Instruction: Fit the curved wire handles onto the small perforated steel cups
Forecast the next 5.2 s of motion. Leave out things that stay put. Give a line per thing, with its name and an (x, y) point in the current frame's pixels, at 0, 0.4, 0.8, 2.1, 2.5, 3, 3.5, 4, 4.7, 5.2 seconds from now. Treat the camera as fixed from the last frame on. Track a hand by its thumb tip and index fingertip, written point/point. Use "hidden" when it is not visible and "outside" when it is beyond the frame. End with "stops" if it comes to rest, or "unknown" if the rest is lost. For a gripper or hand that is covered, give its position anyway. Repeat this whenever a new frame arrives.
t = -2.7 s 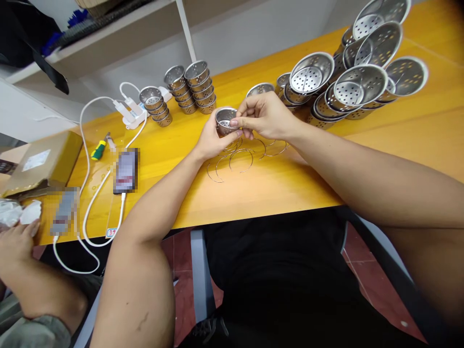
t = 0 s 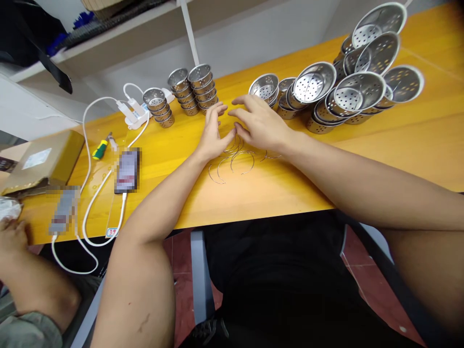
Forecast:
small perforated steel cup: hidden hidden hidden (217, 114) (207, 110) (207, 107) (212, 109) stops
small perforated steel cup: (200, 75) (200, 75) (200, 77) (213, 99) (235, 105) (232, 114) stops
right hand: (234, 125)/(218, 112) (223, 112)/(218, 76) (197, 93)/(203, 84) (208, 121)/(207, 104) (226, 117)/(228, 111) (225, 128)/(226, 126) (234, 138)/(226, 128) (240, 152)/(238, 158) (246, 152)/(242, 151) (245, 149)/(244, 145)

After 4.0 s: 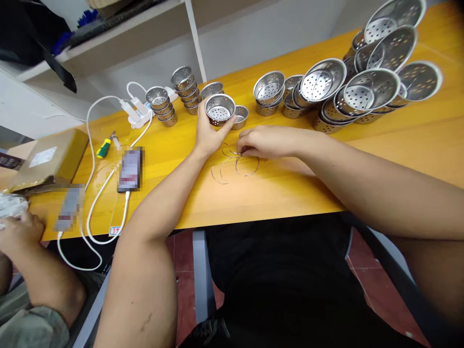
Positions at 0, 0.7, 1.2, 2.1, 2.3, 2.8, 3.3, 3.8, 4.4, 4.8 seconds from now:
small perforated steel cup: (220, 109) (219, 110) (218, 110) (228, 117) (231, 119) (240, 125) (241, 126) (242, 126) (239, 125) (237, 126)
curved wire handle: hidden (238, 152) (239, 144) (242, 110) (243, 108) (245, 107) (241, 110) (240, 113) (241, 123) (239, 127)
left hand: (232, 120)/(214, 93) (234, 121)/(214, 95) (234, 121)/(213, 94) (240, 126)/(227, 100) (241, 129)/(229, 102) (250, 150)/(241, 109) (256, 147)/(242, 107) (256, 144)/(242, 110) (249, 139)/(242, 114) (248, 140)/(242, 113)
right hand: (244, 152)/(242, 157) (250, 151)/(246, 151) (249, 148)/(248, 144) (230, 114)/(240, 114) (232, 115)/(239, 113) (234, 106)/(235, 106) (234, 105)/(234, 103) (233, 103)/(232, 108) (238, 121)/(241, 122) (236, 128)/(245, 120)

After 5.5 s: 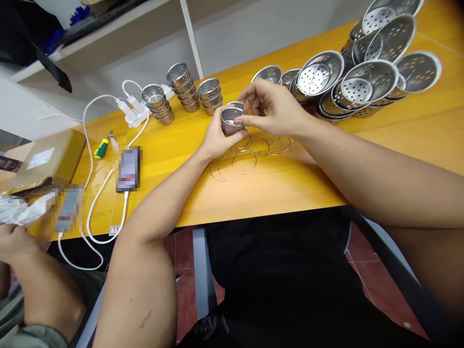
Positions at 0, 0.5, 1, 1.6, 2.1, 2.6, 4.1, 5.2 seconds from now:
small perforated steel cup: (268, 76) (268, 76) (268, 76) (273, 74) (276, 69) stops
small perforated steel cup: (232, 121) (229, 116) (240, 118) (253, 106) (257, 104) stops
small perforated steel cup: (234, 104) (231, 106) (229, 108) (223, 116) (220, 117) (223, 116) (218, 114) (226, 113)
curved wire handle: hidden hidden hidden hidden hidden (238, 149) (242, 91) (243, 95)
left hand: (244, 132)/(235, 107) (243, 127)/(230, 99) (232, 133)/(228, 112) (228, 126)/(219, 117) (226, 125)/(217, 118) (233, 122)/(211, 98) (234, 117)/(216, 102) (238, 120)/(225, 99)
right hand: (228, 127)/(231, 110) (227, 135)/(220, 124) (233, 130)/(234, 125) (247, 114)/(252, 115) (246, 149)/(237, 134) (244, 153)/(246, 157) (233, 105)/(243, 100) (236, 102)/(234, 97)

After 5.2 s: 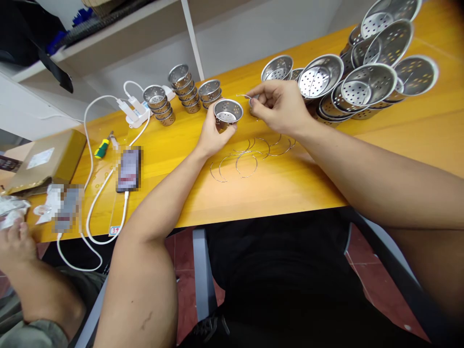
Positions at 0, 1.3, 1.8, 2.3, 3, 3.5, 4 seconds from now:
small perforated steel cup: (228, 114) (226, 116) (229, 118) (233, 121) stops
curved wire handle: (244, 97) (242, 101) (243, 107) (242, 110) (240, 113) (236, 118) (235, 122)
left hand: (239, 122)/(227, 101) (239, 128)/(224, 102) (240, 129)/(227, 104) (246, 140)/(235, 105) (248, 138)/(235, 108) (245, 133)/(237, 113) (245, 136)/(238, 112)
right hand: (238, 104)/(236, 99) (235, 112)/(239, 107) (231, 118)/(239, 114) (230, 117)/(235, 115) (229, 120)/(235, 116) (227, 117)/(234, 114) (234, 121)/(244, 116)

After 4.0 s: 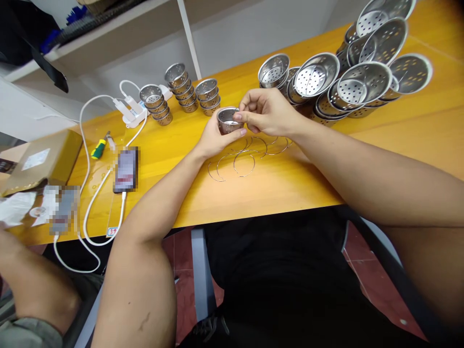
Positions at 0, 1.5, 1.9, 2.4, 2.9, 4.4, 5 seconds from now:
small perforated steel cup: (230, 121) (226, 117) (227, 118) (258, 80) (257, 93) stops
small perforated steel cup: (206, 88) (206, 88) (206, 88) (206, 88) (206, 88) (198, 106) (196, 106)
short stack of perforated steel cups: (210, 103) (210, 103) (210, 103) (210, 103) (210, 103) (205, 123) (204, 124)
left hand: (242, 135)/(235, 111) (237, 129)/(226, 104) (238, 131)/(227, 105) (234, 130)/(222, 103) (234, 123)/(220, 99) (215, 109)/(194, 98) (215, 110)/(192, 100)
right hand: (230, 121)/(241, 116) (232, 131)/(224, 122) (230, 133)/(220, 122) (251, 95)/(246, 99) (249, 102)/(247, 107) (249, 152)/(241, 143) (244, 152)/(242, 154)

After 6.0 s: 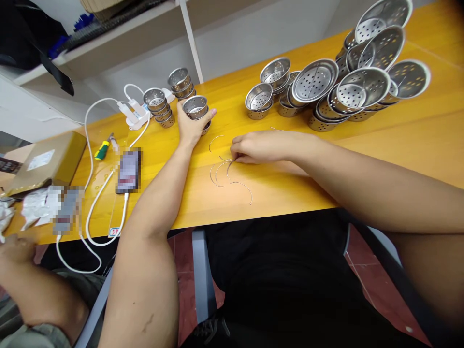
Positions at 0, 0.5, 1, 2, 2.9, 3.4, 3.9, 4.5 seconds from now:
small perforated steel cup: (195, 108) (197, 107) (194, 102) (203, 104) (203, 104) (205, 103) (212, 112) (226, 117)
short stack of perforated steel cups: (203, 125) (204, 125) (204, 124) hidden hidden hidden hidden (196, 117)
curved wire handle: hidden hidden hidden hidden (232, 154) (237, 140) (238, 98) (239, 103)
left hand: (215, 110)/(190, 102) (211, 110)/(191, 102) (208, 102)/(191, 99) (219, 110)/(194, 93) (220, 108)/(194, 93) (218, 113)/(195, 90) (225, 121)/(206, 95) (238, 130)/(223, 102)
right hand: (240, 158)/(237, 161) (245, 162)/(240, 163) (234, 161)/(235, 166) (238, 160)/(235, 166) (245, 165)/(242, 164) (240, 154)/(234, 147) (236, 104)/(239, 105) (228, 109)/(236, 109)

